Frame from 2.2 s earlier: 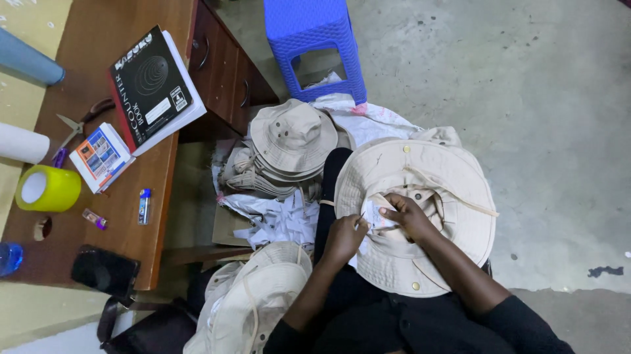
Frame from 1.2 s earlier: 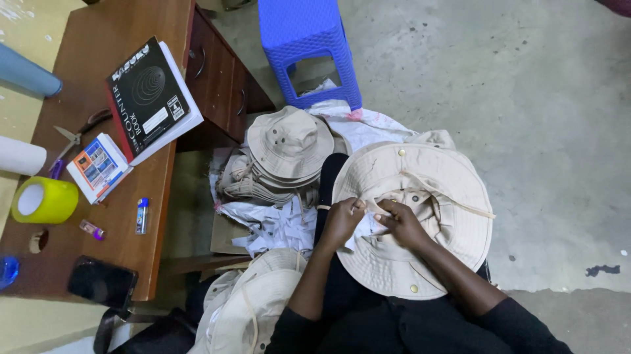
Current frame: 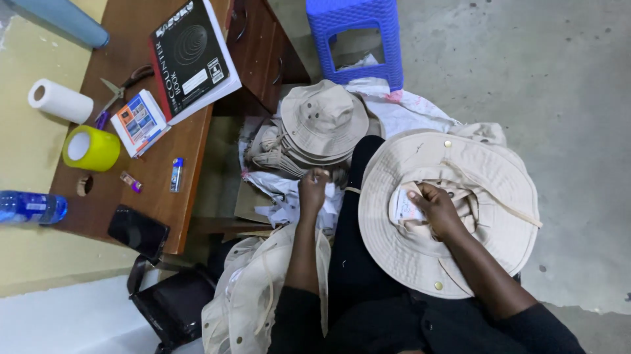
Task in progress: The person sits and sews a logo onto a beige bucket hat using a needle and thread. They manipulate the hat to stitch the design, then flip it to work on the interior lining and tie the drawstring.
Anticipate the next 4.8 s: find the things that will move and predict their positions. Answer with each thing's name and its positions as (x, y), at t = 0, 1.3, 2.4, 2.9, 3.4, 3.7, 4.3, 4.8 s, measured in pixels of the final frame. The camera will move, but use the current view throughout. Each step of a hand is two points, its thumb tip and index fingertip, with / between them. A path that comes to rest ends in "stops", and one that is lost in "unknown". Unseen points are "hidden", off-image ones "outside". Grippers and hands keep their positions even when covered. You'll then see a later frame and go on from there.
small dark thread snips: hidden (368, 209) (382, 218) (384, 214) (382, 212) (380, 217) (382, 213) (383, 211)
left hand: (327, 175)/(326, 178) (374, 216)/(370, 209) (384, 227)/(378, 222) (385, 220)/(380, 222) (383, 218)/(379, 216) (382, 221)/(377, 217) (381, 219)/(378, 223) (384, 219)/(379, 215)
right hand: (406, 194)/(406, 199) (394, 202)/(387, 192) (385, 213)/(388, 200) (386, 200)/(389, 200) stops

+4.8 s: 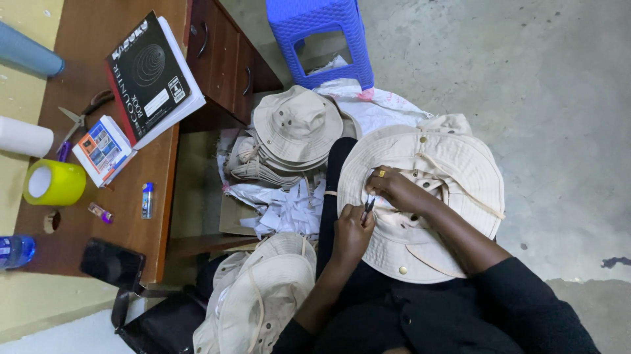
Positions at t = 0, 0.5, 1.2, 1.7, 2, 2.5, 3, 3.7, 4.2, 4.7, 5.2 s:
small dark thread snips: (368, 207) (366, 208) (367, 204) (367, 203) (366, 202) (364, 202) (367, 200) (367, 196) (369, 194) stops
small white backing strip: hidden hidden hidden hidden (368, 189) (367, 189) (367, 189) (367, 185) (368, 181) (373, 177) (374, 175)
left hand: (370, 215)/(364, 212) (368, 211)/(364, 209) (369, 211)/(364, 205) (367, 208)/(364, 207) (366, 208)/(362, 211) (364, 208)/(362, 206) (369, 206)/(364, 206) (368, 203)/(365, 202) (370, 200)/(365, 198) stops
right hand: (373, 194)/(374, 191) (371, 195)/(373, 193) (371, 191)/(374, 190) (370, 191)/(372, 189) (373, 188)/(372, 188) (372, 188)/(370, 186) (371, 188)/(370, 187) (372, 184)/(372, 184) (373, 180)/(371, 180) (376, 176)/(374, 176) (377, 175)/(375, 176)

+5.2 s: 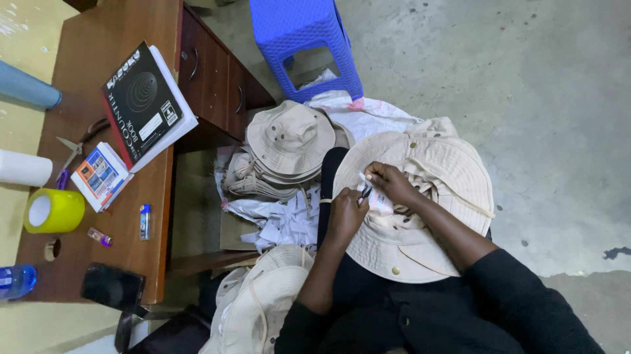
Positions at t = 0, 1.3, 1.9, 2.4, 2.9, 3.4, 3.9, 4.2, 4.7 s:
beige bucket hat: (413, 206) (326, 234) (279, 302) (279, 285) stops
beige bucket hat with orange logo: hidden (414, 188) (414, 188) (414, 188) (408, 186) (376, 146) (382, 189) (395, 206) (340, 168)
beige bucket hat: (435, 127) (435, 127) (435, 127) (435, 127) (435, 127) (435, 127) (435, 127) (435, 127) (435, 143)
small dark thread snips: (364, 195) (299, 246) (293, 315) (332, 226) (340, 226) (352, 226) (357, 210) (360, 200) (315, 192)
small white backing strip: (365, 178) (423, 168) (409, 180) (344, 223) hidden hidden hidden hidden hidden
left hand: (365, 201)/(360, 201) (288, 255)/(293, 257) (288, 329)/(283, 331) (343, 224)/(339, 223) (310, 217)/(309, 216) (378, 217)/(373, 201) (361, 186)/(360, 189) (366, 180)/(367, 180) (325, 176)/(321, 176)
right hand: (367, 177)/(366, 179) (425, 161)/(425, 161) (413, 179)/(414, 180) (353, 222)/(348, 208) (423, 259)/(411, 214) (468, 157)/(460, 156) (420, 192)/(392, 195) (420, 221)/(406, 183) (421, 166)/(416, 163)

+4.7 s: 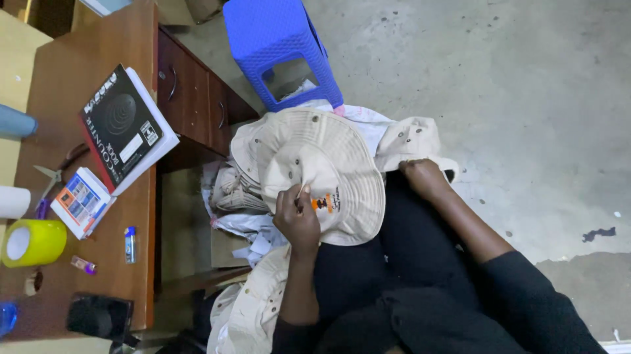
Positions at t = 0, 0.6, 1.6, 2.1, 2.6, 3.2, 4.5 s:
beige bucket hat with orange logo: (317, 179) (319, 190) (380, 200) (386, 204) (394, 198) stops
beige bucket hat: (414, 146) (411, 151) (457, 214) stops
small dark thread snips: (299, 204) (284, 215) (355, 187) (377, 242) (382, 232) (389, 232) (384, 234)
left hand: (307, 187)/(303, 187) (292, 189)/(290, 190) (364, 182)/(360, 174) (376, 247)/(372, 207) (386, 238)/(380, 200) (389, 239)/(392, 214) (381, 236)/(386, 226)
right hand: (405, 169)/(399, 166) (447, 169)/(437, 160) (443, 255)/(415, 205) (402, 225)/(398, 210) (403, 227)/(408, 212) (405, 232)/(406, 216) (407, 231)/(402, 221)

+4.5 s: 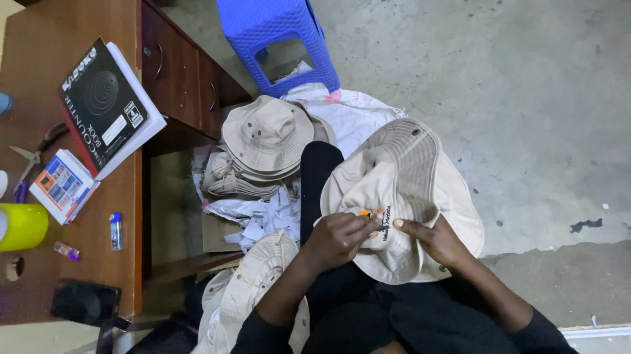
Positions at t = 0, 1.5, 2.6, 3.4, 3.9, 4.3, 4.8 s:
beige bucket hat with orange logo: (385, 200) (383, 202) (374, 205) (391, 200) (396, 200) stops
left hand: (371, 233)/(377, 222) (372, 228)/(374, 209) (362, 224)/(371, 215) (373, 241)/(368, 219) (374, 239)/(368, 218) (378, 239)/(369, 216) (369, 234)/(365, 211)
right hand: (398, 227)/(392, 216) (400, 231)/(392, 217) (392, 239)/(390, 215) (395, 231)/(391, 221) stops

